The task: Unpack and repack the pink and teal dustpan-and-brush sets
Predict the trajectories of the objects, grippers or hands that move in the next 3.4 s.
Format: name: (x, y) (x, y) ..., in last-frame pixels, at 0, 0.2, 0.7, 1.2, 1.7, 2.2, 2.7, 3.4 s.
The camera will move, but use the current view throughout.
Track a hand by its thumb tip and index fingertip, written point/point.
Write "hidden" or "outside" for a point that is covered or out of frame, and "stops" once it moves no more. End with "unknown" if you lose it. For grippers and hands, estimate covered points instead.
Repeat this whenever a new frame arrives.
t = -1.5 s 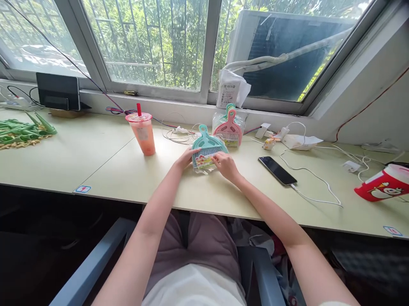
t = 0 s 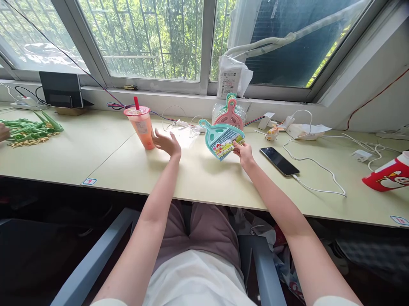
teal dustpan: (220, 138) (220, 136) (212, 140) (219, 146) (211, 150) (208, 157) stops
teal hand brush: (221, 138) (221, 136) (212, 141) (219, 149) (230, 155) (239, 161) stops
colorful label card: (228, 147) (227, 145) (247, 156) (256, 157) hidden hidden hidden hidden
left hand: (170, 132)/(160, 129) (197, 131)/(191, 126) (201, 134)/(202, 132) (215, 139)/(214, 138) (202, 139)/(204, 143) (197, 145)/(200, 146) (190, 135)/(196, 134) (200, 147)/(199, 147)
right hand: (232, 141)/(235, 142) (231, 140)/(234, 141) (249, 147)/(250, 145) (219, 143)/(220, 142) unknown

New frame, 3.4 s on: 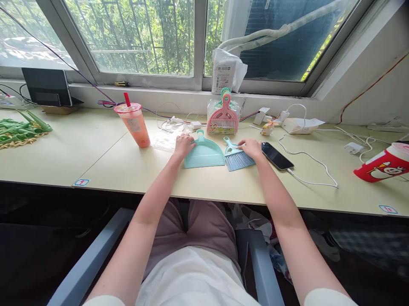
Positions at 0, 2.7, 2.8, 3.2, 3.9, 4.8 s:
teal dustpan: (204, 153) (205, 135) (204, 135) (204, 135) (211, 137) (215, 136)
teal hand brush: (236, 156) (206, 136) (206, 136) (205, 137) (212, 137) (215, 136)
colorful label card: hidden (238, 155) (241, 157) (239, 156) (220, 145) (223, 142)
left hand: (195, 144)/(194, 145) (199, 136)/(192, 131) (199, 136)/(193, 131) (200, 136)/(196, 132) (211, 142)/(204, 137) (200, 134)/(200, 133)
right hand: (239, 147)/(238, 146) (233, 156)/(232, 151) (234, 156)/(232, 151) (233, 157)/(231, 151) (218, 139)/(223, 147) (221, 143)/(225, 140)

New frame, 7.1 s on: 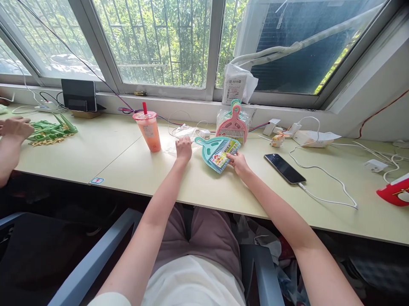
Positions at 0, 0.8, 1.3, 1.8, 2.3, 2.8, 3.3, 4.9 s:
teal dustpan: (217, 150) (218, 149) (223, 142) (227, 138) (231, 136) (231, 136) (242, 136) (230, 137)
teal hand brush: (217, 150) (218, 149) (224, 142) (228, 138) (231, 136) (231, 137) (242, 136) (231, 137)
colorful label card: (226, 154) (225, 151) (230, 148) (234, 146) (238, 146) (236, 147) (247, 147) (237, 143)
clear plastic bag of the teal set: (185, 142) (201, 138) (213, 130) (226, 130) (231, 127) (230, 129) (238, 129) (229, 130)
left hand: (191, 142)/(189, 141) (206, 145)/(207, 147) (194, 130)/(195, 130) (221, 147)/(224, 144) (226, 151)/(229, 145) (226, 153)/(226, 142) (235, 163)/(240, 152) (226, 147)/(209, 131)
right hand: (226, 154)/(229, 150) (225, 151)/(228, 148) (229, 148)/(233, 147) (234, 146)/(238, 145) (236, 146)/(241, 146) (242, 143)/(242, 143) (251, 141)/(253, 140) (232, 147)/(238, 145)

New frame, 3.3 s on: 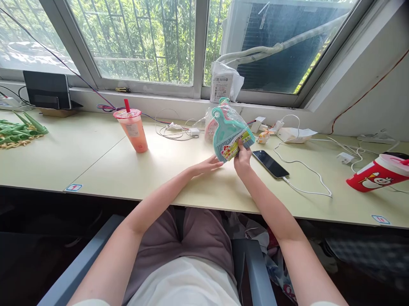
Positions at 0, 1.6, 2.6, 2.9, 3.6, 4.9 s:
teal dustpan: (231, 134) (219, 136) (218, 140) (217, 141) (207, 144) (210, 141)
teal hand brush: (231, 134) (220, 136) (218, 140) (217, 141) (207, 144) (211, 141)
colorful label card: (235, 145) (226, 141) (224, 145) (223, 145) (220, 144) (218, 145)
clear plastic bag of the teal set: (226, 128) (218, 129) (215, 134) (214, 135) (206, 142) (209, 139)
left hand: (224, 162)/(228, 151) (215, 146)/(197, 130) (209, 150)/(211, 154) (212, 153)/(213, 157) (216, 156)/(220, 145) (196, 138)/(190, 134)
right hand: (239, 139)/(241, 139) (221, 146)/(227, 144) (216, 151)/(221, 149) (215, 152)/(221, 150) (211, 153)/(216, 149) (214, 149)/(219, 147)

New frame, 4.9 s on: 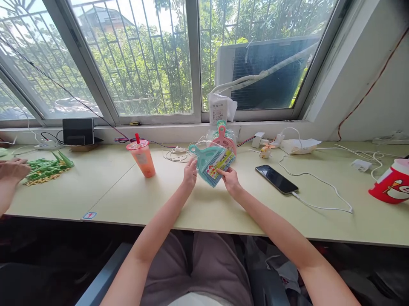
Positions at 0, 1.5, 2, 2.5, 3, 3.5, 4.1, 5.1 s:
teal dustpan: (212, 162) (223, 154) (220, 157) (213, 156) (210, 162) (213, 162) (217, 160) (212, 158)
teal hand brush: (212, 162) (224, 155) (220, 157) (213, 156) (210, 162) (213, 162) (217, 160) (212, 157)
colorful label card: (220, 164) (229, 161) (225, 163) (217, 160) (214, 167) (217, 167) (217, 167) (212, 166)
clear plastic bag of the teal set: (210, 160) (223, 152) (220, 155) (213, 155) (210, 162) (213, 162) (217, 160) (212, 157)
left hand: (198, 160)/(193, 156) (217, 169)/(219, 164) (219, 171)/(213, 164) (211, 167)/(207, 162) (202, 170)/(204, 166) (208, 174)/(210, 171) (207, 167)/(202, 156) (200, 164)/(194, 160)
right hand: (216, 169)/(221, 166) (224, 163)/(229, 158) (220, 167)/(224, 164) (222, 164)/(221, 164) (225, 166)/(224, 164) (225, 164)/(227, 164) (228, 166)/(230, 163) (221, 166)/(227, 162)

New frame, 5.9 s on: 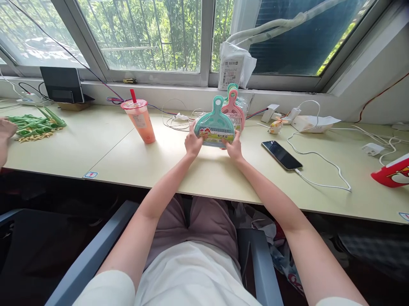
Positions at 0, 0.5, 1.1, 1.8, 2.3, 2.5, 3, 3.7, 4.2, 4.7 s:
teal dustpan: (215, 128) (209, 130) (205, 132) (180, 129) (176, 129) stops
teal hand brush: (215, 127) (209, 130) (205, 131) (180, 129) (176, 128) stops
colorful label card: (215, 137) (208, 140) (204, 141) (181, 133) (170, 131) stops
clear plastic bag of the teal set: (215, 127) (209, 130) (205, 132) (180, 129) (176, 129) stops
pink dustpan and brush set: (234, 111) (234, 111) (234, 111) (234, 111) (234, 111) (234, 111) (211, 117) (168, 127) (195, 126) (205, 135)
clear plastic bag of the pink set: (235, 110) (235, 110) (235, 110) (235, 110) (235, 110) (235, 110) (212, 114) (173, 128) (196, 126) (204, 137)
left hand: (208, 135)/(195, 121) (198, 135)/(196, 133) (194, 135)/(190, 132) (172, 134)/(162, 126) (177, 130)/(178, 124) (177, 130)/(181, 128) (181, 131)/(185, 131) (204, 134)/(204, 134) (198, 131)/(198, 128) (191, 127)/(199, 132)
right hand: (221, 139)/(230, 131) (218, 144)/(225, 137) (218, 138)/(218, 139) (217, 144)/(214, 146) (240, 129)/(243, 127) (238, 127)/(241, 127) (237, 133)/(236, 132) (226, 134)/(225, 131) (221, 137)/(220, 144) (221, 142)/(220, 144)

